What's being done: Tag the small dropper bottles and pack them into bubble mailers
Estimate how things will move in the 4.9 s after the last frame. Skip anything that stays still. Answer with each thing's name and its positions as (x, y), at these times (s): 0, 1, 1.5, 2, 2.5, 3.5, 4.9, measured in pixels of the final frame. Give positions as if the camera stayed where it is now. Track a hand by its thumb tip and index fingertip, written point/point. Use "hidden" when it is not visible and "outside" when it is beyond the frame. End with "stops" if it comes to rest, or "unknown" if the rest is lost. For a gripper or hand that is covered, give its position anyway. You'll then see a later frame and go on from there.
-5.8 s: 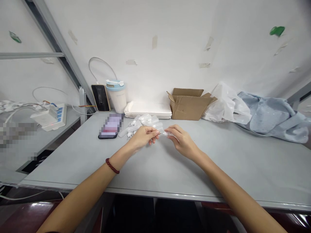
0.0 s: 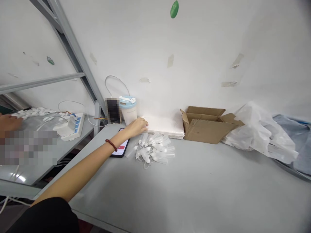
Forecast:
white bubble mailer: (161, 125) (162, 124) (167, 140) (214, 197) (209, 180) (210, 167) (209, 168)
left hand: (147, 128)/(148, 127) (146, 124)/(146, 126) (145, 138)/(147, 141) (176, 182)/(178, 183) (178, 168)/(176, 168) (151, 144)/(153, 142) (149, 143)/(149, 144)

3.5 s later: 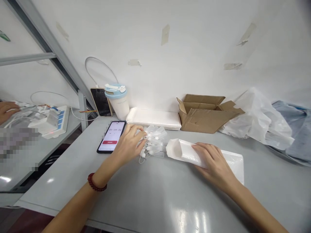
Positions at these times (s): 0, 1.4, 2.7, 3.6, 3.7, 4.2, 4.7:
white bubble mailer: (207, 158) (205, 159) (205, 162) (207, 173) (206, 173) (206, 175) (202, 173)
small clear dropper bottle: hidden hidden (143, 147) (167, 164) (168, 165) hidden hidden
left hand: (145, 138)/(147, 135) (142, 137)/(143, 138) (147, 142)/(151, 139) (169, 168)/(170, 176) (171, 170)/(172, 180) (164, 170)/(170, 174) (169, 175)/(169, 157)
right hand: (198, 160)/(192, 148) (195, 160)/(191, 147) (195, 163)/(190, 151) (188, 174)/(179, 164) (188, 175)/(179, 166) (185, 175)/(179, 165) (190, 178)/(181, 161)

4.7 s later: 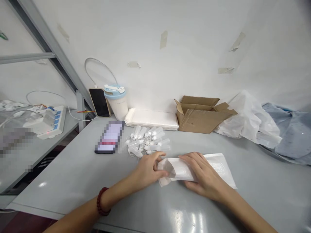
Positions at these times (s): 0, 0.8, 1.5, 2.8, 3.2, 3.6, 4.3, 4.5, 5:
white bubble mailer: (198, 170) (197, 172) (214, 170) (202, 143) (200, 142) (202, 142) stops
white bubble mailer: (152, 118) (152, 118) (152, 118) (153, 117) (152, 117) (160, 132) (177, 146) (197, 167) (196, 168)
left hand: (167, 173)/(166, 157) (171, 170)/(163, 177) (171, 174)/(178, 168) (155, 124)/(153, 123) (153, 122)/(155, 123) (157, 139)/(157, 144) (150, 137)/(150, 131) (168, 162)/(168, 159) (165, 155)/(159, 166)
right hand: (187, 176)/(179, 160) (180, 178)/(170, 164) (190, 174)/(178, 168) (190, 148)/(181, 144) (186, 150)/(181, 142) (182, 156)/(189, 137) (194, 162)/(184, 146) (180, 173)/(178, 150) (181, 172)/(178, 155)

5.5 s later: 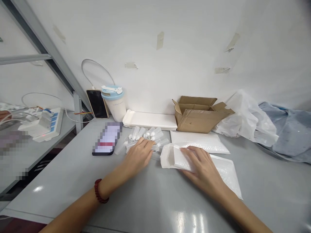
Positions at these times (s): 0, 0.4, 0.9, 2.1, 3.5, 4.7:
white bubble mailer: (202, 166) (203, 168) (202, 171) (209, 165) (202, 170) (201, 174)
small clear dropper bottle: hidden (154, 141) (157, 147) hidden hidden hidden
small clear dropper bottle: hidden hidden hidden (162, 154) (168, 162) hidden
left hand: (150, 150)/(154, 146) (152, 147)/(150, 138) (157, 149)/(154, 142) (156, 161)/(161, 159) (162, 160)/(170, 163) (165, 166)/(172, 165)
right hand: (183, 165)/(181, 150) (182, 165)/(180, 150) (180, 168)/(179, 152) (190, 160)/(190, 145) (186, 169)/(183, 152) (184, 174)/(178, 158)

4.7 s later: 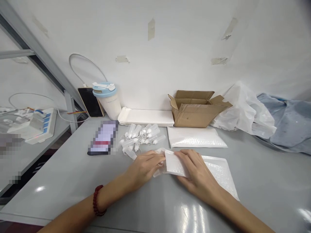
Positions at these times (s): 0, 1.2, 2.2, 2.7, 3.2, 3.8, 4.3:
white bubble mailer: (197, 170) (195, 176) (193, 179) (194, 177) (195, 178) stops
left hand: (161, 163)/(169, 161) (162, 174)/(152, 172) (168, 184)/(159, 180) (165, 182)/(157, 179) (168, 180)/(157, 179) (166, 179)/(158, 179) (166, 177)/(155, 177)
right hand: (181, 170)/(174, 154) (177, 181)/(164, 167) (171, 191)/(162, 168) (171, 187)/(164, 166) (171, 188)/(162, 169) stops

